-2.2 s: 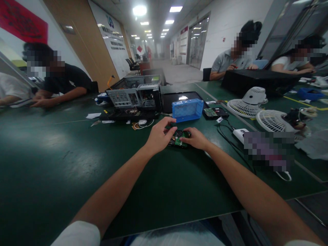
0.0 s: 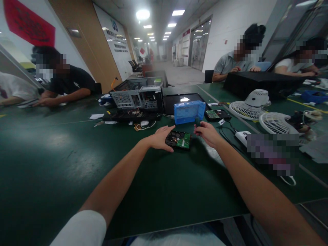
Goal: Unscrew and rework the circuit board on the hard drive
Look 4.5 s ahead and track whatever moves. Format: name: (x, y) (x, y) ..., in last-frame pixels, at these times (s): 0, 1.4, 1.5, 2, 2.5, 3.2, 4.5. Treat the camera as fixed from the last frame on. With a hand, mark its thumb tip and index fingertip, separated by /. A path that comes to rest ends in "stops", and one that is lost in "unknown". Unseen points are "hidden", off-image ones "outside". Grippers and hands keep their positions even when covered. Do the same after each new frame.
black hard drive: (178, 140) (173, 135) (172, 135) (166, 140) (160, 145) (113, 142) (67, 133)
green circuit board: (184, 141) (178, 127) (177, 127) (169, 130) (164, 134) (118, 130) (93, 140)
green-handled screwdriver: (197, 125) (189, 140) (190, 140) (186, 139) (183, 140) (191, 135) (195, 131)
left hand: (174, 152)/(175, 126) (170, 123)/(168, 128) (164, 126)/(165, 131) (156, 132)/(169, 134) (148, 137)/(168, 140) (100, 137)/(116, 134) (66, 127)/(71, 126)
right hand: (194, 128)/(196, 126) (182, 129)/(184, 131) (182, 130)/(184, 131) (177, 132)/(179, 133) (173, 137)/(175, 140) (181, 133)/(180, 132) (186, 127)/(184, 129)

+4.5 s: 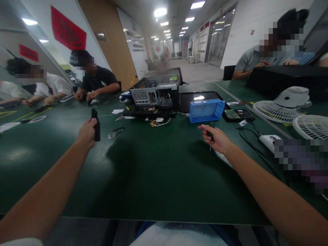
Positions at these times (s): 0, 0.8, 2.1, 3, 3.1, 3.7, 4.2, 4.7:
black hard drive: (96, 125) (187, 148) (193, 148) stops
green circuit board: (116, 133) (116, 133) (117, 131) (102, 136) (100, 137) (115, 132) (128, 137) (146, 137)
green-handled screwdriver: (212, 131) (209, 132) (206, 134) stops
left hand: (95, 119)/(99, 119) (180, 133)/(185, 141) (118, 136)/(115, 128) unknown
right hand: (202, 127)/(200, 128) (200, 133)/(199, 130) (197, 134)/(197, 135) stops

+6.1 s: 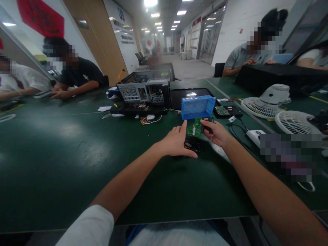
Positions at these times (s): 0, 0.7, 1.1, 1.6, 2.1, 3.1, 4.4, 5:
black hard drive: (189, 144) (185, 136) (181, 136) stops
green circuit board: (194, 128) (192, 133) (191, 134) (190, 135) stops
green-handled screwdriver: (210, 126) (207, 126) (206, 127) (204, 127) stops
left hand: (196, 156)/(187, 120) (183, 145)/(185, 121) (194, 154)/(196, 149) (198, 158)/(198, 152) (194, 153)/(193, 141) stops
right hand: (201, 121)/(204, 122) (197, 126)/(200, 126) (195, 127)/(200, 127) (194, 128)/(198, 128) (192, 130)/(194, 124) (192, 130)/(194, 129) (192, 130)/(194, 130) (196, 129)/(199, 133)

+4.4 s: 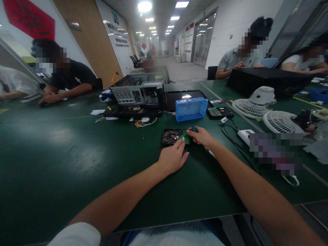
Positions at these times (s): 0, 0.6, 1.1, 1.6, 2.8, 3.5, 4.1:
left hand: (188, 153)/(185, 142) (188, 153)/(186, 141) (189, 153)/(185, 141) (163, 131)/(162, 129) (144, 132)/(145, 133) (173, 137)/(174, 137) (174, 137)/(175, 138)
right hand: (186, 131)/(188, 131) (190, 130)/(193, 134) (190, 133)/(191, 135) (189, 133)/(191, 135) (189, 133)/(190, 134) (185, 137)/(192, 137) (186, 137)/(192, 138)

